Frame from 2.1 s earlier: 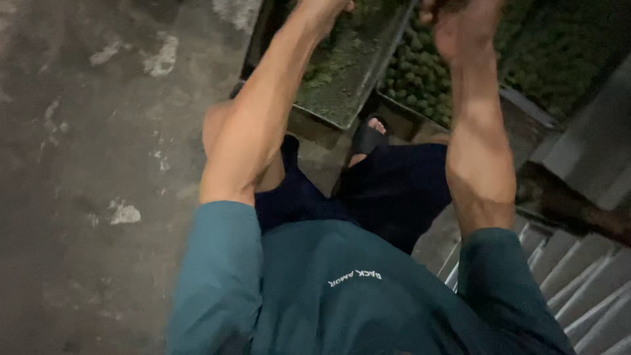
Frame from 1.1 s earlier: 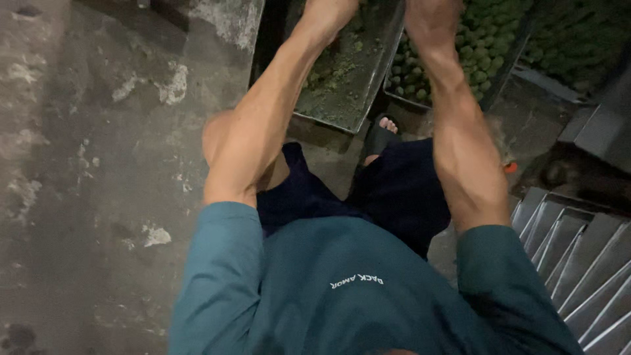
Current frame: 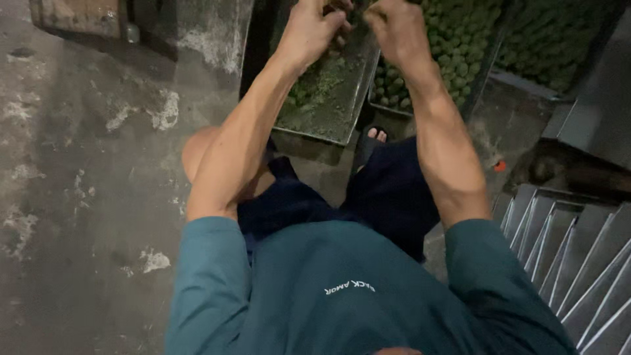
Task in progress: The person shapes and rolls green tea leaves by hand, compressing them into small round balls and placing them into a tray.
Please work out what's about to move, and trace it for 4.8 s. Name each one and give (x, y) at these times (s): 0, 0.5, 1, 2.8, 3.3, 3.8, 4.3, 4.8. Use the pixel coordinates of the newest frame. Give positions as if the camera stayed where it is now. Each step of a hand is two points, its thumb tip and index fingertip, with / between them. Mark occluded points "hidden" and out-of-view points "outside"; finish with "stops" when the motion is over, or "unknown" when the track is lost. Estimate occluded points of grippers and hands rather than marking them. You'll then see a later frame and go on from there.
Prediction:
left hand: (342, 14)/(345, 12) outside outside unknown
right hand: (369, 21)/(370, 21) outside/(403, 13) outside unknown

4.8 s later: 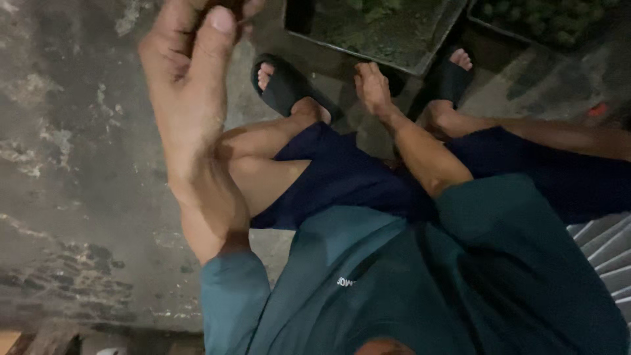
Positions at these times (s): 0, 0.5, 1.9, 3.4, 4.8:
left hand: (221, 17)/(239, 20) (260, 38)/(265, 2) outside unknown
right hand: (357, 74)/(357, 70) (337, 93)/(339, 90) (396, 79)/(379, 68) (405, 62)/(385, 48) outside

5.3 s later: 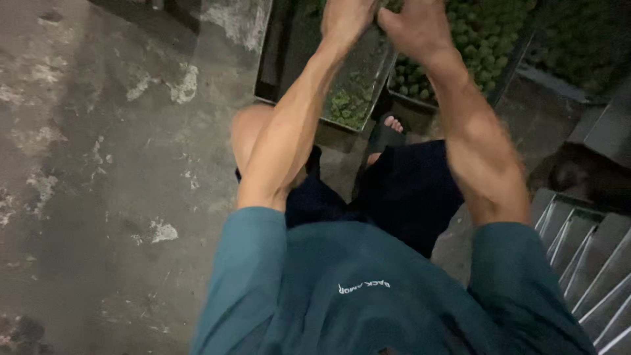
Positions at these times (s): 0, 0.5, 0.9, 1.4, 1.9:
clump of green tea leaves: (386, 6) outside (381, 10) (370, 13) (376, 10)
left hand: outside/(368, 5) outside (370, 3)/(356, 1) (365, 19)/(354, 27) (363, 17)/(354, 19)

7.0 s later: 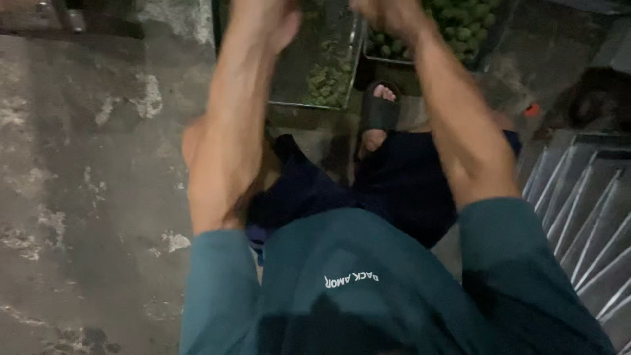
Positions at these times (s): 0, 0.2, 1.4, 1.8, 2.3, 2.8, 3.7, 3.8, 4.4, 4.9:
clump of green tea leaves: hidden hidden (291, 37) outside outside outside outside outside outside outside
right hand: (363, 17)/(363, 2) (338, 44)/(338, 22) (298, 41)/(302, 41) (303, 16)/outside outside outside outside outside outside outside

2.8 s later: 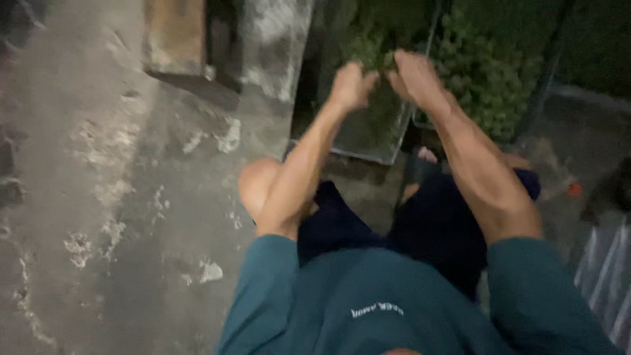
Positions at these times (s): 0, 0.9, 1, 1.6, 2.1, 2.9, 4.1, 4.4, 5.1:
clump of green tea leaves: (385, 63) (392, 51) (396, 57) (389, 52) (393, 61) hidden hidden hidden hidden
left hand: (375, 74)/(364, 73) (382, 59)/(375, 62) (385, 52)/(378, 47) (374, 56)/(368, 61) (379, 44)/(373, 61) (372, 31)/(369, 60) (363, 45)/(366, 57) (366, 47)/(366, 59) (339, 19)/(354, 32)
right hand: (391, 73)/(403, 73) (400, 48)/(406, 45) (406, 47)/(408, 49) (398, 57)/(407, 70) (400, 60)/(399, 58) (413, 33)/(409, 56) unknown

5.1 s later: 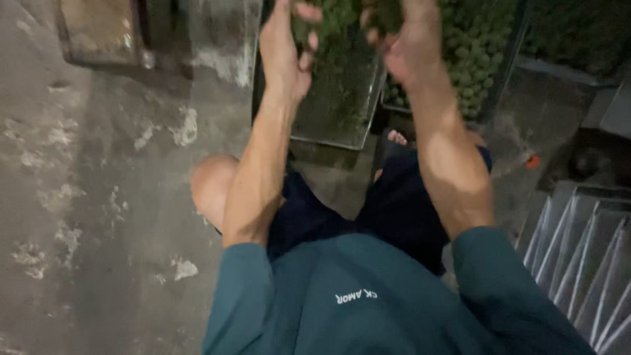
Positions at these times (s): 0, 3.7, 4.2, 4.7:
left hand: (286, 10)/(307, 24) (378, 71)/(367, 74) (285, 48)/(274, 27) (277, 60)/(262, 40)
right hand: outside/(389, 3) (415, 83)/(418, 72) (343, 115)/(344, 104) (339, 124)/(333, 115)

